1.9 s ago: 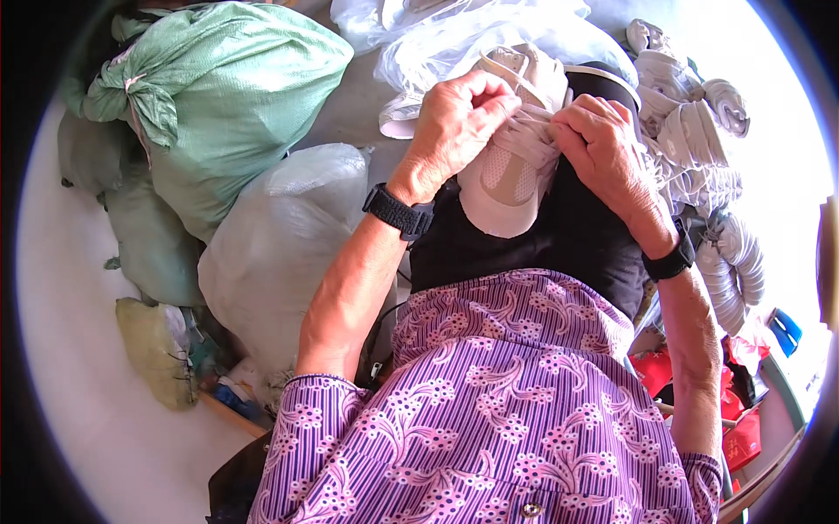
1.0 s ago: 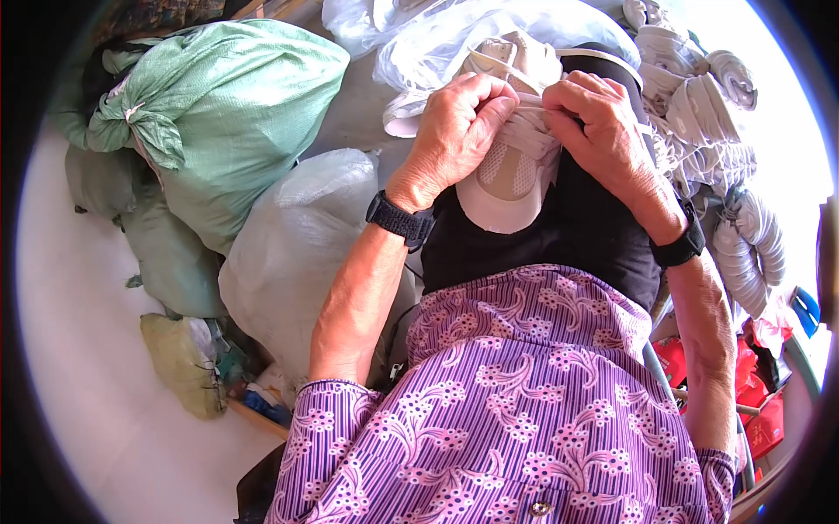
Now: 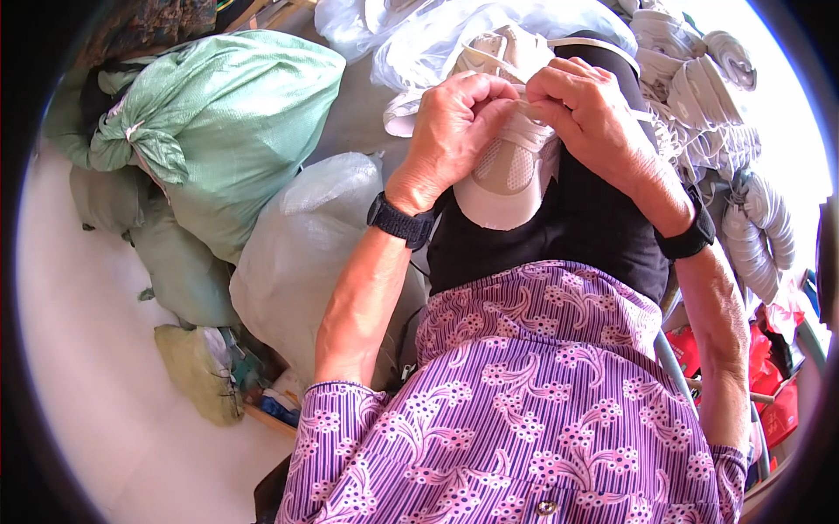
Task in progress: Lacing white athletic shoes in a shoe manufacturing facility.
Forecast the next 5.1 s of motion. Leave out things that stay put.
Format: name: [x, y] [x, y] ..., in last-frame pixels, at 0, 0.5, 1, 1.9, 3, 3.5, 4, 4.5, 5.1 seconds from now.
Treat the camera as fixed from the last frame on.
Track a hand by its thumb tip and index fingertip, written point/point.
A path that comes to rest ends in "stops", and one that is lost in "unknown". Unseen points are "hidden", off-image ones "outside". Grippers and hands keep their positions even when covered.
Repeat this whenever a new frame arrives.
white athletic shoe: [507, 138] [511, 133] [513, 135] [520, 140] [530, 140] [522, 134] [514, 127] [522, 134] [517, 140]
white shoelace: [524, 111] [518, 104] [523, 103] [537, 114] [550, 90] [531, 79] [545, 82] [557, 94] [573, 101]
left hand: [511, 104]/[512, 96] [503, 97]/[506, 96] [513, 96]/[511, 94] [545, 105]/[534, 103] [552, 127]/[552, 125] [549, 117]/[548, 111] [521, 85]/[521, 70] [561, 85]/[551, 84] [570, 85]/[549, 66]
right hand: [538, 100]/[539, 96] [542, 97]/[545, 96] [537, 87]/[539, 85] [560, 113]/[560, 97] [570, 74]/[571, 67] [500, 27]/[508, 33] [592, 34]/[592, 29] [611, 82]/[598, 96] [775, 177]/[765, 147]

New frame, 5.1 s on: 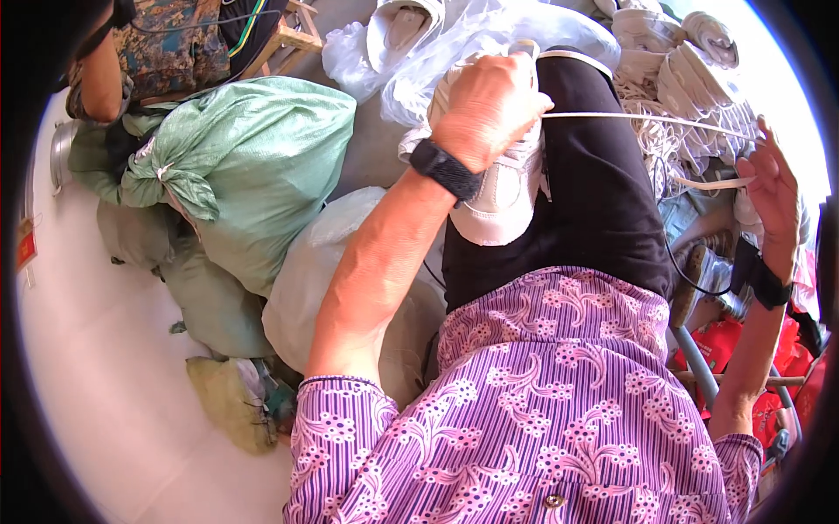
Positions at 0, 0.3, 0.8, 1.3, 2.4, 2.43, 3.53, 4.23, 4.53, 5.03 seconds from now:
white athletic shoe: [501, 160] [504, 154] [499, 145] stops
white shoelace: [557, 115] [572, 116] [525, 118] [501, 120] [503, 126] [499, 124] [491, 126] [488, 125] [490, 125] [499, 123]
left hand: [548, 101]/[527, 87] [531, 92]/[520, 84] [490, 18]/[493, 31] [210, 87]/[218, 88] [349, 105]/[356, 109] [382, 99]/[383, 101] [471, 101]/[466, 103] [463, 108]/[456, 111] [469, 102]/[456, 105] [481, 96]/[477, 108]

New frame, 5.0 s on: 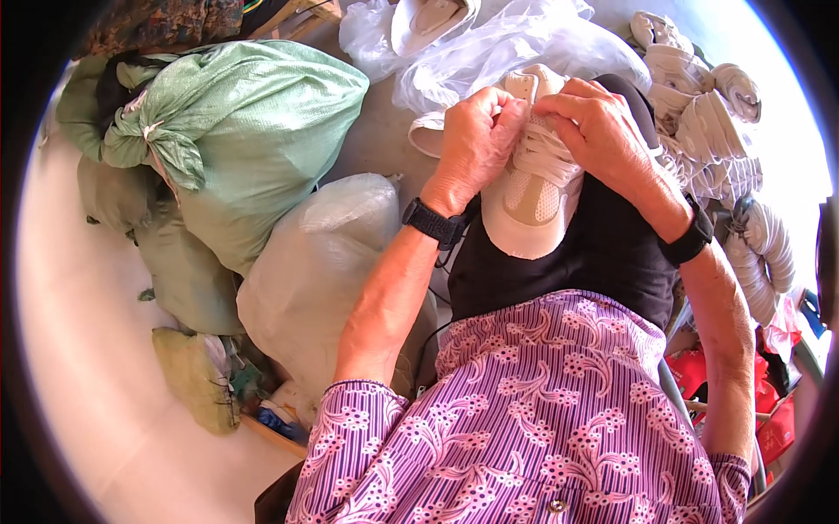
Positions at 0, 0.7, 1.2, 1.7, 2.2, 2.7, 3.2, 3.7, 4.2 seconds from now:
white shoelace: [537, 136] [532, 139] [536, 136] [526, 128] [521, 128] [529, 136] [546, 139] [566, 146] [568, 140]
left hand: [526, 105]/[516, 115] [513, 114]/[513, 123] [525, 113]/[522, 122] [349, 41]/[368, 27] [387, 40]/[405, 41] [526, 54]/[522, 56] [526, 61]/[515, 60] [574, 125]/[564, 130] [552, 147]/[552, 151]
right hand: [557, 117]/[547, 111] [535, 112]/[529, 113] [569, 123]/[568, 119] [585, 99]/[575, 80] [558, 90]/[552, 82] [717, 106]/[714, 91] [642, 127]/[642, 116] [589, 160]/[593, 158] [582, 164]/[583, 161]

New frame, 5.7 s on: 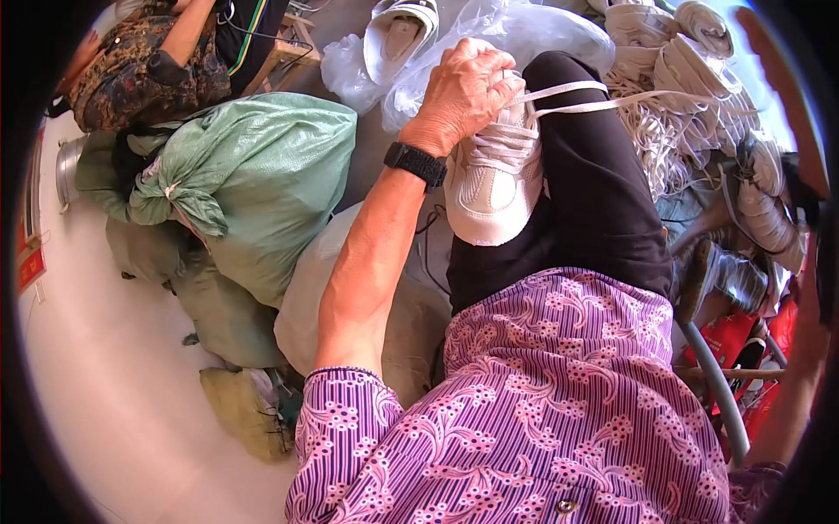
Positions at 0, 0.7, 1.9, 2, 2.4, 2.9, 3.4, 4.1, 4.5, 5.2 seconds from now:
white shoelace: [524, 118] [515, 128] [516, 132] [517, 131] [518, 136] [500, 129] [496, 110] [509, 133] stops
left hand: [518, 83]/[507, 61] [503, 81]/[502, 71] [450, 71]/[443, 69] [454, 74]/[447, 72] [505, 112]/[503, 105] [456, 72]/[455, 77] [414, 17]/[437, 18] [494, 102]/[505, 88] [492, 106]/[497, 95] [493, 116]/[492, 103]
right hand: [708, 24]/[709, 38] [540, 109]/[540, 106] [544, 119]/[547, 109] [545, 118]/[549, 109] [527, 117]/[533, 112] [507, 102]/[507, 94] outside [538, 117]/[538, 113] [530, 116]/[528, 111] [526, 116]/[529, 113]

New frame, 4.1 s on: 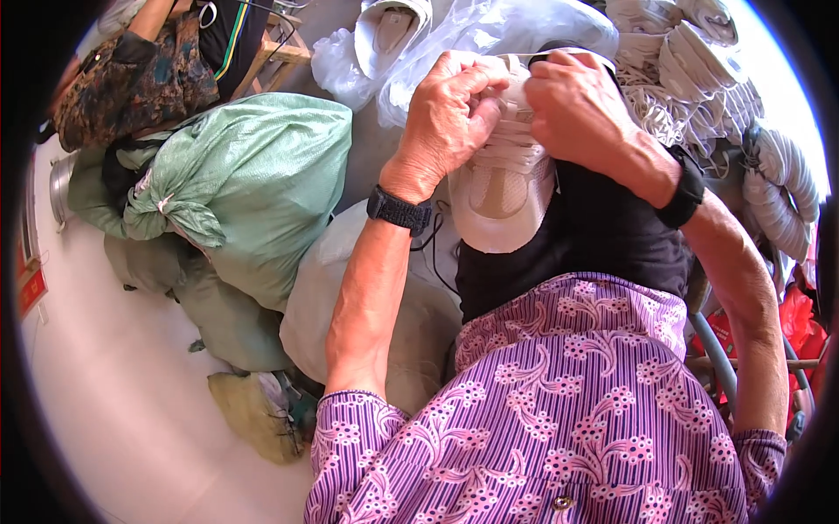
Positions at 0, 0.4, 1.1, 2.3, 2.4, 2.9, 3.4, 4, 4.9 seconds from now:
white athletic shoe: [502, 157] [499, 156] [499, 158] [494, 156] [492, 155] [493, 157] [489, 171] [489, 171] [490, 161]
white shoelace: [511, 128] [505, 127] [505, 129] [490, 127] [488, 123] [509, 104] [484, 105] [485, 133] [492, 128]
left hand: [494, 96]/[505, 81] [493, 100]/[497, 89] [494, 111]/[492, 98] [446, 93]/[447, 106] [445, 89]/[447, 101] [491, 89]/[495, 90] [393, 46]/[430, 52] [483, 98]/[496, 92] [477, 110]/[467, 110]
right hand: [541, 111]/[541, 106] [533, 110]/[530, 104] [528, 109]/[532, 106] [517, 92]/[516, 90] [511, 94]/[509, 90] [595, 74]/[577, 89] unknown

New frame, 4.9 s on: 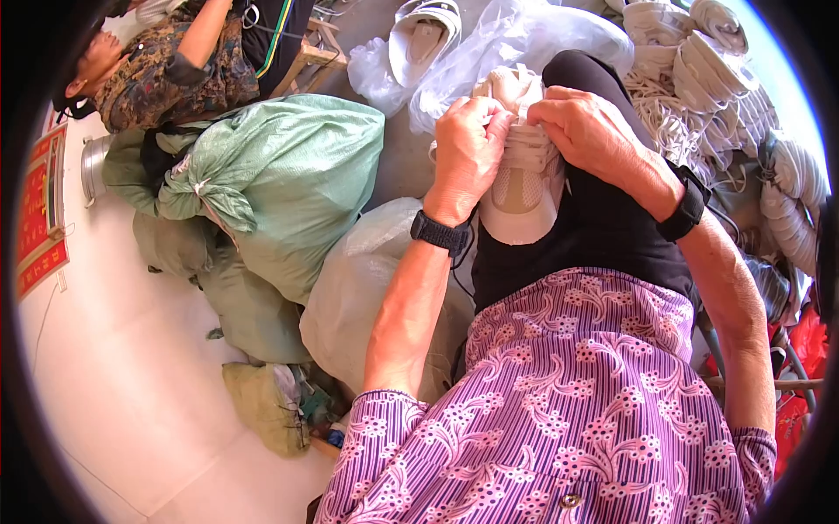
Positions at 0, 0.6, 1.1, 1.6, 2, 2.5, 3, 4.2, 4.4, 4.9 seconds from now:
white shoelace: [523, 131] [528, 130] [523, 128] [524, 127] [524, 122] [522, 121] [528, 125] [532, 122] stops
left hand: [510, 113]/[499, 113] [512, 112]/[503, 112] [502, 113]/[497, 109] [507, 108]/[505, 109] [508, 109]/[506, 111] [514, 115]/[510, 110] [514, 111]/[508, 109] [518, 110]/[511, 104] stops
right hand: [549, 121]/[540, 121] [551, 120]/[542, 118] [538, 102]/[541, 101] [540, 104]/[540, 102] [540, 101]/[539, 98] [544, 112]/[545, 109] [543, 100]/[546, 99] [561, 110]/[561, 109] [560, 114]/[561, 112] [559, 103]/[555, 99]

